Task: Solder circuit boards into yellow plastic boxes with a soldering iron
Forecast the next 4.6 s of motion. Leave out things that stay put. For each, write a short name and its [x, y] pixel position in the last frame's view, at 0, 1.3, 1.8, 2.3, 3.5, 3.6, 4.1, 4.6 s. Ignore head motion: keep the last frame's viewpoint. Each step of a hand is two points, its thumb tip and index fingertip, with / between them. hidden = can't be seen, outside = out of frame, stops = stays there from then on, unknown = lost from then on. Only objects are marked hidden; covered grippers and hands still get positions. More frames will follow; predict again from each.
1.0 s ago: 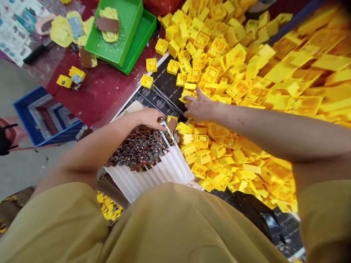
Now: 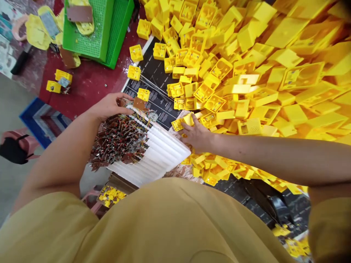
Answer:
white ridged tray of circuit boards: [145, 146] [146, 134] [146, 131] [157, 139] [149, 147] stops
yellow soldering iron: hidden hidden hidden [311, 255] [283, 229] [286, 229] [280, 226] [268, 262]
left hand: [134, 113]/[134, 101] [112, 107]/[104, 105] unknown
right hand: [192, 151]/[180, 141] [182, 142]/[186, 136] [189, 141]/[185, 134] [216, 195]/[211, 189] [276, 234]/[270, 226] [277, 235]/[273, 226] [272, 233]/[273, 225] outside/[259, 255]

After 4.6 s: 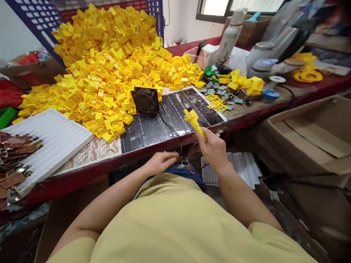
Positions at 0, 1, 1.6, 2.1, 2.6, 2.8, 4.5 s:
yellow soldering iron: [193, 120] [216, 119] [188, 115] [169, 112] [149, 125] [145, 124] [140, 117]
yellow plastic box: hidden hidden hidden [149, 131] [145, 136] [141, 136] [144, 134]
left hand: [176, 159]/[179, 159] [220, 116]/[225, 116] [130, 125]/[133, 125] [126, 134]/[124, 126] [136, 143]/[136, 139] [132, 145]/[130, 134] [128, 125]/[129, 123]
right hand: [198, 133]/[198, 128] [213, 132]/[223, 111] unknown

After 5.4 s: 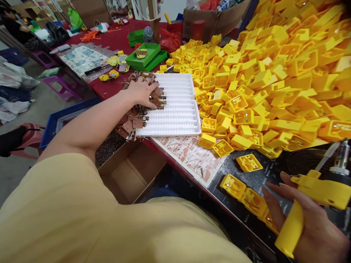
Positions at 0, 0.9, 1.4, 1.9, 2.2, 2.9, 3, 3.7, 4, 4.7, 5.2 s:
yellow soldering iron: [313, 199] [303, 199] [298, 198] [299, 199] [299, 197] [293, 196] [294, 196] [293, 196] stops
bunch of wired circuit boards: [156, 96] [158, 97] [160, 96] [169, 77] [181, 79] [191, 102] stops
left hand: [159, 110]/[159, 84] [160, 110]/[163, 92] [160, 104]/[167, 96] [173, 88]/[184, 64] [185, 96]/[194, 77] [161, 112]/[163, 110] [162, 112]/[164, 110] [177, 102]/[178, 100] [168, 100]/[165, 99] [161, 88]/[159, 89] [160, 113]/[161, 110]
right hand: [265, 190]/[275, 179] [262, 196]/[271, 184] [261, 196]/[266, 185] [262, 196]/[267, 186] [262, 195]/[269, 185] [259, 193]/[270, 181] [259, 193]/[268, 182] [258, 194]/[266, 184] [259, 193]/[266, 183] [258, 195]/[266, 184] [261, 195]/[265, 185]

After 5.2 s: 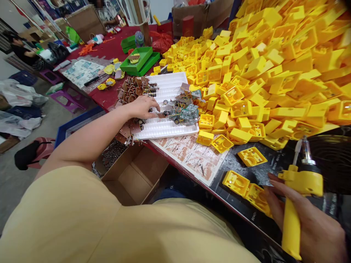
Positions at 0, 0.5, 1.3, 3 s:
yellow soldering iron: [298, 188] [313, 195] [345, 198] outside
small wired circuit board: hidden [153, 97] [265, 180] hidden
left hand: [155, 115]/[157, 112] [151, 90]/[149, 93] [255, 170]/[254, 167] [230, 171]/[230, 171]
right hand: [266, 191]/[270, 179] [264, 196]/[279, 181] [271, 191]/[301, 193] outside

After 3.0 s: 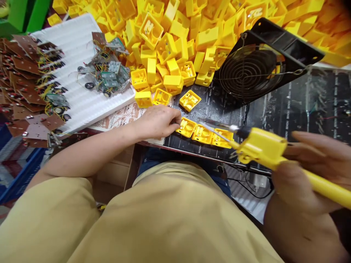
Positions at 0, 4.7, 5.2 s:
yellow soldering iron: [269, 152] hidden [238, 149]
left hand: [175, 125]/[176, 125] [178, 118]/[176, 121] [178, 118]/[177, 122]

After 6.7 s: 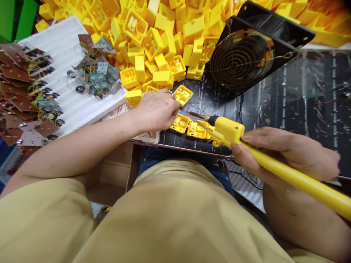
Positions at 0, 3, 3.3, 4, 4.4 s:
yellow soldering iron: [234, 136] [217, 119] [223, 106] [183, 81] [201, 96]
small wired circuit board: hidden hidden outside [167, 98] [174, 109]
left hand: [171, 114]/[170, 116] [113, 85]/[110, 81] outside [167, 97]/[170, 92] [145, 104]/[150, 104]
right hand: [225, 144]/[235, 142] [193, 138]/[197, 126] [192, 130]/[200, 115] [165, 112]/[164, 97] [175, 113]/[171, 110]

